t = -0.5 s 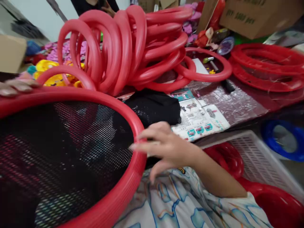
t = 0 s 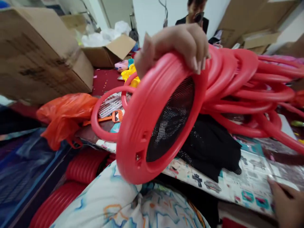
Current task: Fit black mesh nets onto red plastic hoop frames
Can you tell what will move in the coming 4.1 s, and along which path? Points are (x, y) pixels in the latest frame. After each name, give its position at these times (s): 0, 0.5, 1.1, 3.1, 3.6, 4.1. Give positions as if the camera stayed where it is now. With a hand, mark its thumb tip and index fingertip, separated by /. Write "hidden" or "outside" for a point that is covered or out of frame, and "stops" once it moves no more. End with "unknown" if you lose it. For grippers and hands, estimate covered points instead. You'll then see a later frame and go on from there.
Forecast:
red hoop with black mesh net: (153, 145) (146, 125) (160, 139) hidden (162, 138) (167, 144)
small silver button battery: hidden hidden hidden hidden (195, 143) (178, 155)

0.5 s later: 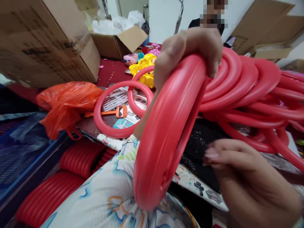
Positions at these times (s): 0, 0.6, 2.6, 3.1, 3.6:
red hoop with black mesh net: (170, 132) (182, 148) hidden (179, 145) (184, 153)
small silver button battery: hidden hidden hidden (243, 168) (215, 176)

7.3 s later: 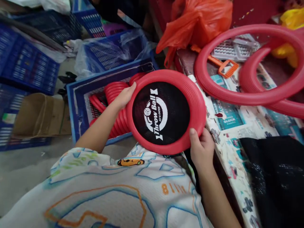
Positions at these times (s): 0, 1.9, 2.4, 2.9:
red hoop with black mesh net: (165, 113) hidden (153, 111) (153, 111)
right hand: (191, 128)/(189, 130) (178, 133)/(175, 131) (181, 138)/(177, 136) outside

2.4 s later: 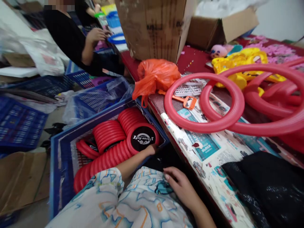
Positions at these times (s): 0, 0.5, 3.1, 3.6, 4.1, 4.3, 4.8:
left hand: (166, 146)/(165, 143) (207, 165)/(206, 162) unknown
right hand: (166, 174)/(163, 171) outside unknown

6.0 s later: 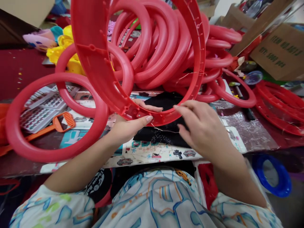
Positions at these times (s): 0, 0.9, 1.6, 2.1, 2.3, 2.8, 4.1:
red plastic hoop frame with thin wire: (138, 41) (106, 18) (81, 16) (86, 28) (95, 32) (101, 41) (151, 67)
left hand: (155, 115)/(146, 107) (153, 117)/(144, 113) (138, 104)/(127, 98) (139, 103)/(128, 99) (144, 107)/(135, 102) (150, 112)/(140, 108) (164, 123)/(149, 103)
right hand: (179, 121)/(175, 108) (162, 119)/(164, 120) unknown

